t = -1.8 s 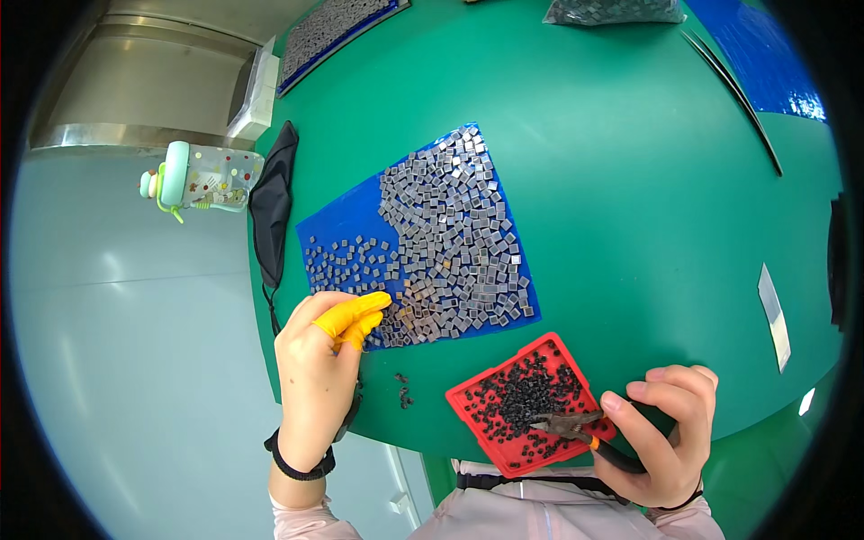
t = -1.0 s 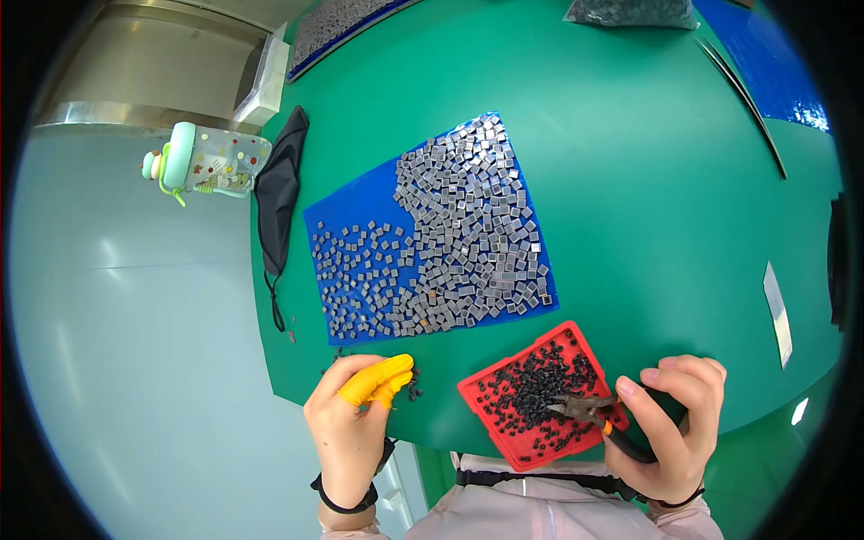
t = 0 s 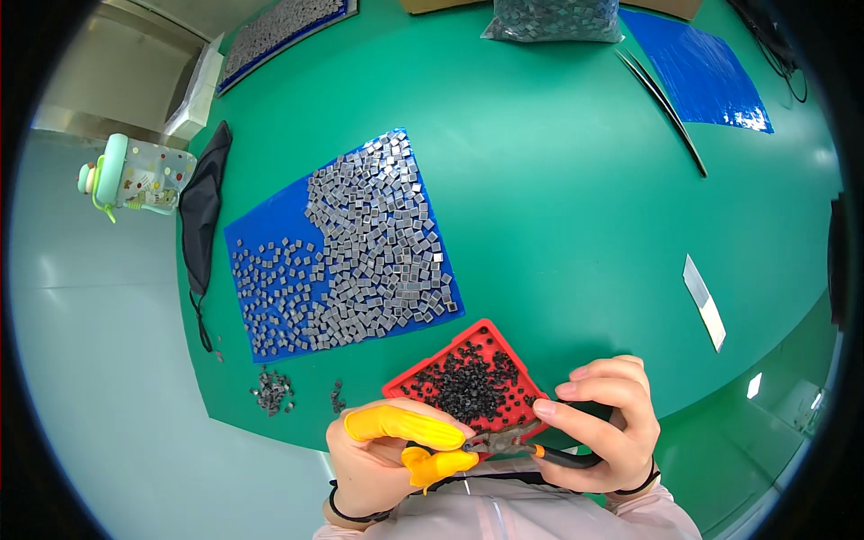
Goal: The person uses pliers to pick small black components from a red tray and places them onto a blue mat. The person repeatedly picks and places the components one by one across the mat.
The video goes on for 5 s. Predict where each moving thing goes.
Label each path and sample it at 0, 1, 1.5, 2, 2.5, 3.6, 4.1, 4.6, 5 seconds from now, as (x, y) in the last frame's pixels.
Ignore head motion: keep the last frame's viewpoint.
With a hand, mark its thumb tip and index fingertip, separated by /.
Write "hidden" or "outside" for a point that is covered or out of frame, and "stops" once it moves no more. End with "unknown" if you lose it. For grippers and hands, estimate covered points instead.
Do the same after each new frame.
pliers with black and orange handles: (527, 440) (533, 455) (531, 462) (536, 467) (542, 462) (546, 455) (542, 457) (548, 463) (542, 466)
small dark square component: (467, 447) (474, 459) (472, 469) (476, 475) (483, 472) (490, 463) (489, 468) (498, 475) (485, 480)
left hand: (470, 456)/(447, 427) (466, 458)/(460, 430) (475, 476)/(471, 457) (466, 496)/(478, 472) (480, 468)/(483, 456) (485, 465)/(484, 440) (481, 468)/(488, 451) (477, 491)/(486, 456) (486, 482)/(484, 462)
right hand: (538, 456)/(534, 410) (537, 460)/(535, 431) (530, 471)/(533, 437) (536, 469)/(531, 444) (539, 471)/(540, 438) (541, 467)/(548, 431) (540, 468)/(541, 435) (544, 469)/(542, 437) (538, 473)/(533, 442)

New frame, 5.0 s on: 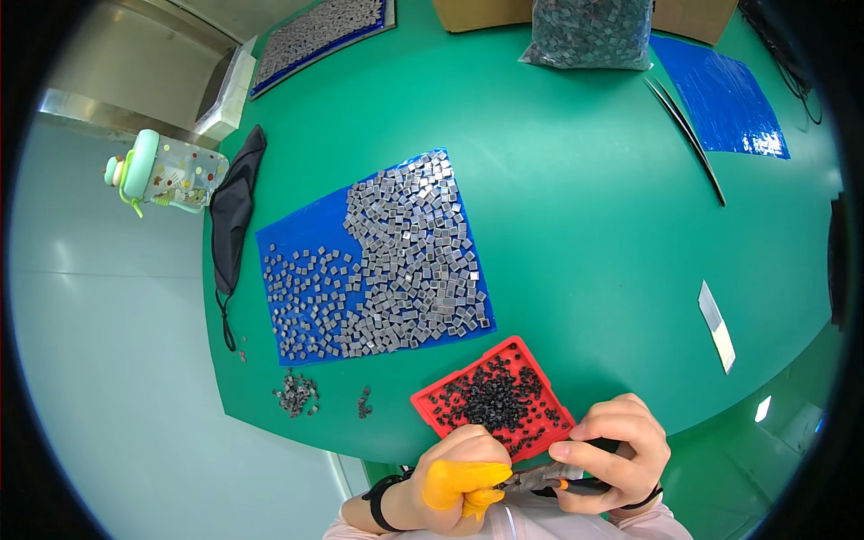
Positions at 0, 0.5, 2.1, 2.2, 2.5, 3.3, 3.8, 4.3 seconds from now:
pliers with black and orange handles: (556, 475) (561, 470) (560, 468) (560, 468) (557, 447) (545, 436) (572, 420) (630, 348)
small dark square component: (504, 486) (502, 473) (505, 475) (505, 474) (469, 466) (480, 457) (476, 463) hidden
left hand: (505, 488)/(504, 469) (507, 483)/(505, 451) (492, 472)/(495, 453) (494, 471)/(496, 451) (468, 440)/(469, 449) (476, 452)/(473, 430) (475, 459)/(468, 438) (417, 476)/(406, 465)
right hand: (552, 482)/(551, 451) (554, 477)/(562, 444) (556, 477)/(562, 444) (556, 477)/(563, 443) (564, 458)/(570, 424) (563, 451)/(559, 415) (582, 438)/(599, 397) (632, 396)/(691, 336)

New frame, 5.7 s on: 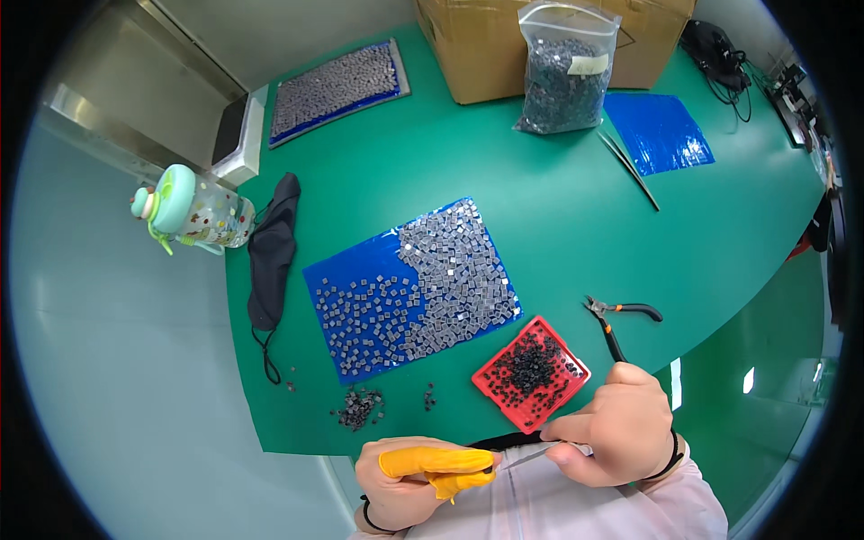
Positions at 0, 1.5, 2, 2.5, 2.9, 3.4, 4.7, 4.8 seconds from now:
steel blade with taped end: (543, 450) (532, 455) (544, 450) (555, 424) (543, 448) (541, 439) (558, 438) (558, 439)
small dark square component: (489, 470) (490, 477) (482, 479) (466, 464) (485, 472) (488, 467) hidden hidden
left hand: (478, 470)/(477, 452) (483, 464)/(473, 466) (486, 468)/(479, 457) (471, 446)/(460, 448) (486, 451)/(475, 460) (488, 453)/(478, 450) (509, 440)/(488, 437) (516, 443)/(488, 434)
right hand: (540, 446)/(556, 432) (534, 445)/(544, 443) (538, 452)/(547, 435) (545, 432)/(563, 413) (532, 450)/(548, 430) (535, 444)/(552, 427) (550, 456)/(528, 432) (548, 455)/(526, 433)

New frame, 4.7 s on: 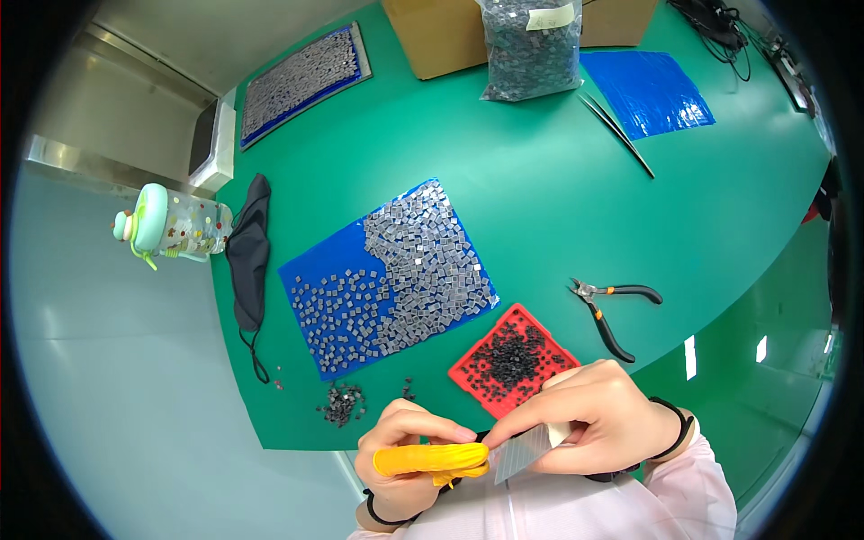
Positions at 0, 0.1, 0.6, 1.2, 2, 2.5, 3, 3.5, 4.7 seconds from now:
steel blade with taped end: (531, 447) (530, 448) (564, 400) (689, 242) (685, 251) stops
left hand: (480, 445)/(458, 440) (487, 449)/(458, 438) (493, 441)/(476, 417) (356, 392)/(343, 380) (364, 383)/(356, 367) (375, 340)/(374, 316) (376, 340)/(373, 316) (375, 338)/(368, 316) (381, 344)/(370, 333)
right hand: (523, 464)/(496, 440) (520, 464)/(493, 441) (543, 421)/(532, 391) (699, 256)/(701, 234) (685, 262)/(695, 236) (685, 267)/(695, 238) (684, 270)/(691, 242) (684, 268)/(690, 242) (683, 269)/(685, 246)

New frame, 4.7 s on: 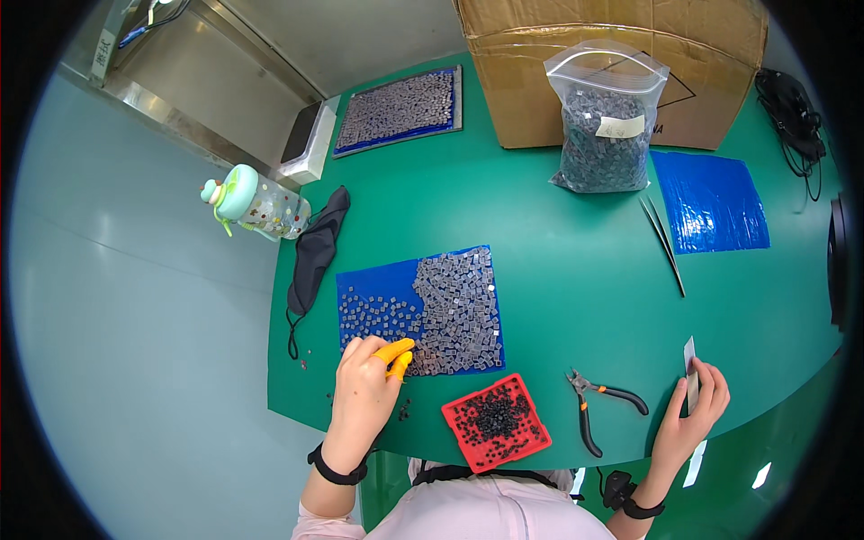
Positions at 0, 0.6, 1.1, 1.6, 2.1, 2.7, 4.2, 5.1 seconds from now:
pliers with black and orange handles: (590, 394) (590, 394) (590, 394) (590, 394) (595, 393) (467, 467) (497, 462) (483, 466)
small dark square component: hidden hidden hidden hidden hidden (448, 445) (474, 453) (452, 456)
left hand: (400, 363)/(394, 352) (361, 403)/(361, 381) (352, 419)/(344, 406) (373, 414)/(367, 400) (399, 421)/(396, 405) (436, 443)/(436, 422) (473, 458)/(471, 438) (445, 458)/(456, 446)
right hand: (687, 386)/(697, 365) (688, 385)/(699, 364) (690, 389)/(690, 375) (665, 384)/(665, 382) (607, 413)/(628, 380) (491, 469)/(495, 441) (512, 469)/(521, 441) (498, 471)/(500, 441)

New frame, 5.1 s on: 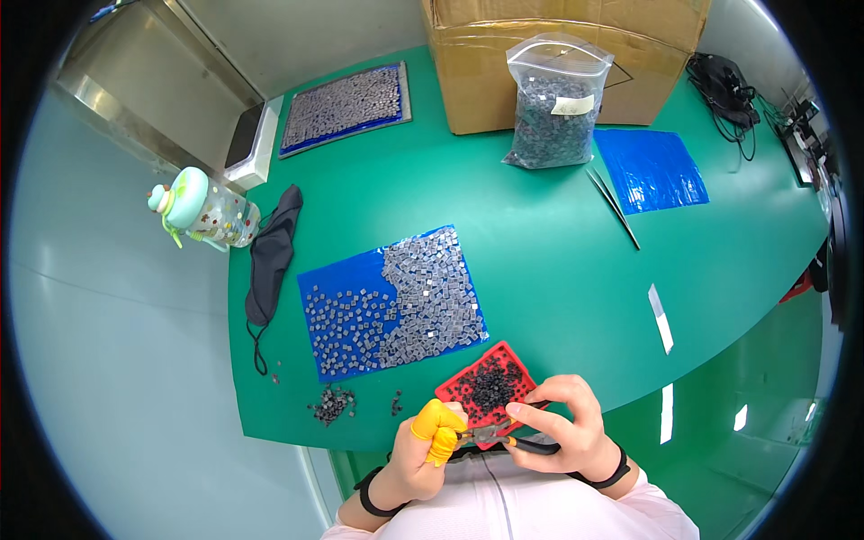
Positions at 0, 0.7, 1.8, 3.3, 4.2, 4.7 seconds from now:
pliers with black and orange handles: (505, 431) (511, 432) (517, 431) (551, 367) (551, 366) hidden
left hand: (453, 440)/(462, 425) (475, 443)/(471, 426) (462, 440)/(457, 418) (369, 343)/(374, 325) (360, 348)/(370, 331) (360, 350)/(370, 333)
right hand: (508, 440)/(509, 407) (515, 439)/(518, 407) (517, 438)/(521, 406) (559, 385)/(562, 351) (558, 384)/(561, 350) unknown

